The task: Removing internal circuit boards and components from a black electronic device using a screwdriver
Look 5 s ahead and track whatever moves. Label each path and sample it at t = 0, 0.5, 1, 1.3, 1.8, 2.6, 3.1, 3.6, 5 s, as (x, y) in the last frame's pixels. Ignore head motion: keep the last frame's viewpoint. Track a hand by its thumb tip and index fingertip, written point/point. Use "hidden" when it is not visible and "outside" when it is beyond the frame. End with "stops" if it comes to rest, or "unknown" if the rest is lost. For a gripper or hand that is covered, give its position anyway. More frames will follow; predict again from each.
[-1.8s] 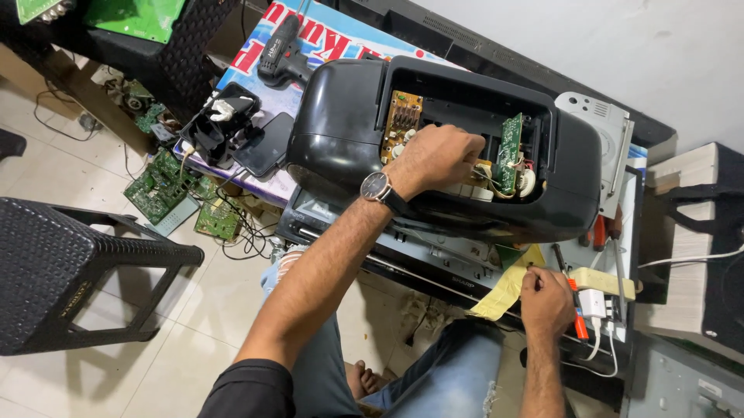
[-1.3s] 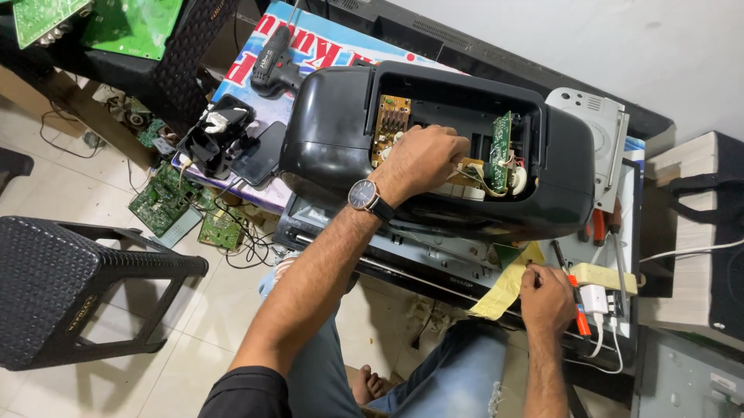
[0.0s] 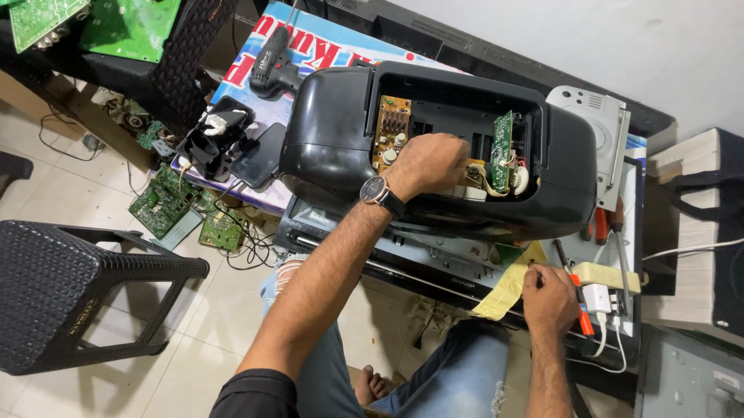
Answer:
right hand: (529, 272)/(533, 268) (530, 271)/(533, 267) (529, 272)/(532, 267) (529, 272)/(533, 267) (529, 272)/(533, 268) (530, 272)/(533, 267) (531, 273)/(534, 269) (529, 272)/(533, 267) (503, 186)/(532, 164)

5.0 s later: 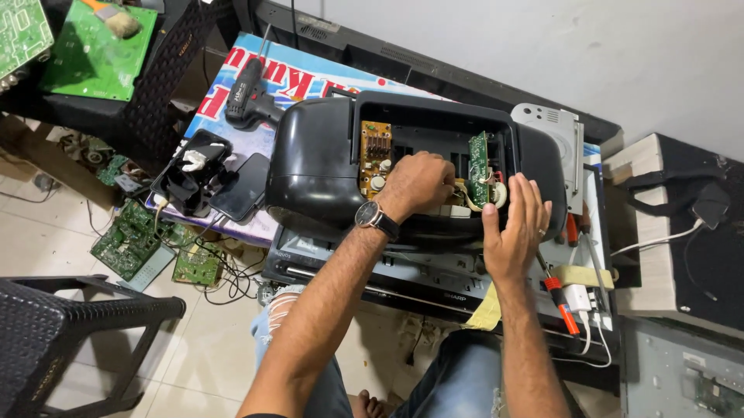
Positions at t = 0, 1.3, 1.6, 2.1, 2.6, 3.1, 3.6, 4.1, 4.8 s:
right hand: (486, 204)/(510, 180) (505, 210)/(515, 190) (506, 210)/(513, 191) (516, 204)/(518, 196) (500, 172)/(493, 160) (501, 171)/(497, 167) (498, 176)/(493, 175) (501, 170)/(494, 156) (500, 173)/(492, 166)

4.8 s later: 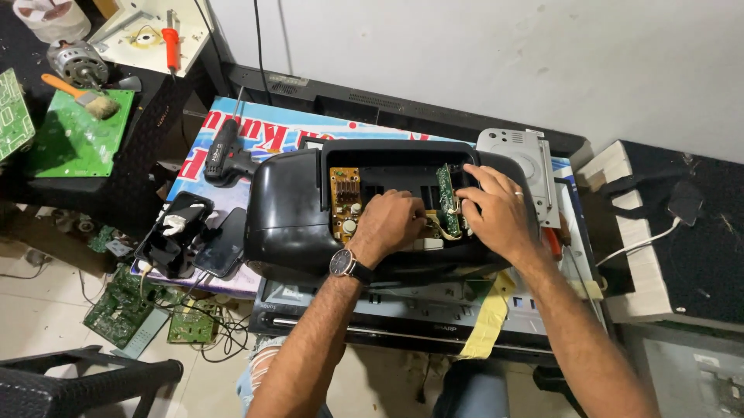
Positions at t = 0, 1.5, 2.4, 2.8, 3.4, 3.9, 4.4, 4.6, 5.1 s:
right hand: (466, 202)/(458, 196) (478, 220)/(475, 205) (467, 196)/(469, 181) (461, 199)/(459, 193) (460, 198)/(456, 190) (458, 197)/(459, 193) stops

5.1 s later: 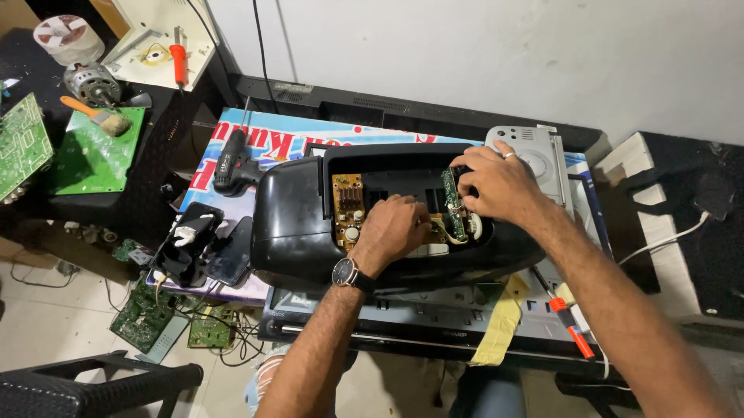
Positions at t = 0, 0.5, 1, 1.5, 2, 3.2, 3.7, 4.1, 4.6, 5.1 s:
right hand: (464, 201)/(468, 197) (465, 202)/(466, 202) (471, 194)/(466, 197) (468, 210)/(466, 207) (466, 209)/(470, 201) (473, 203)/(469, 199) (478, 206)/(471, 206) (471, 204)/(472, 198) (478, 206)/(472, 202) (487, 213)/(472, 204)

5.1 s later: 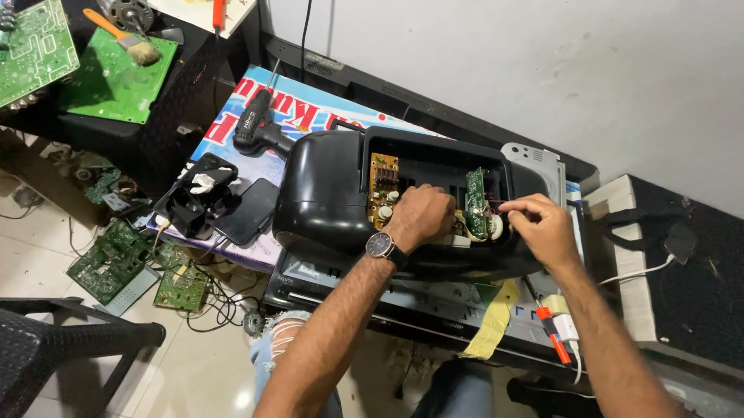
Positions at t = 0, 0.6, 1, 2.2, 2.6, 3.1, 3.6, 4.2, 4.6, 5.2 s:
thin red wire with connector: (496, 204) (496, 201) (513, 209) (511, 191) (499, 190) (495, 189) stops
right hand: (515, 218)/(503, 207) (503, 210)/(505, 201) (517, 208)/(522, 200) (518, 170)/(528, 162) (503, 174)/(504, 168) (499, 175)/(504, 163) (501, 234)/(500, 222) stops

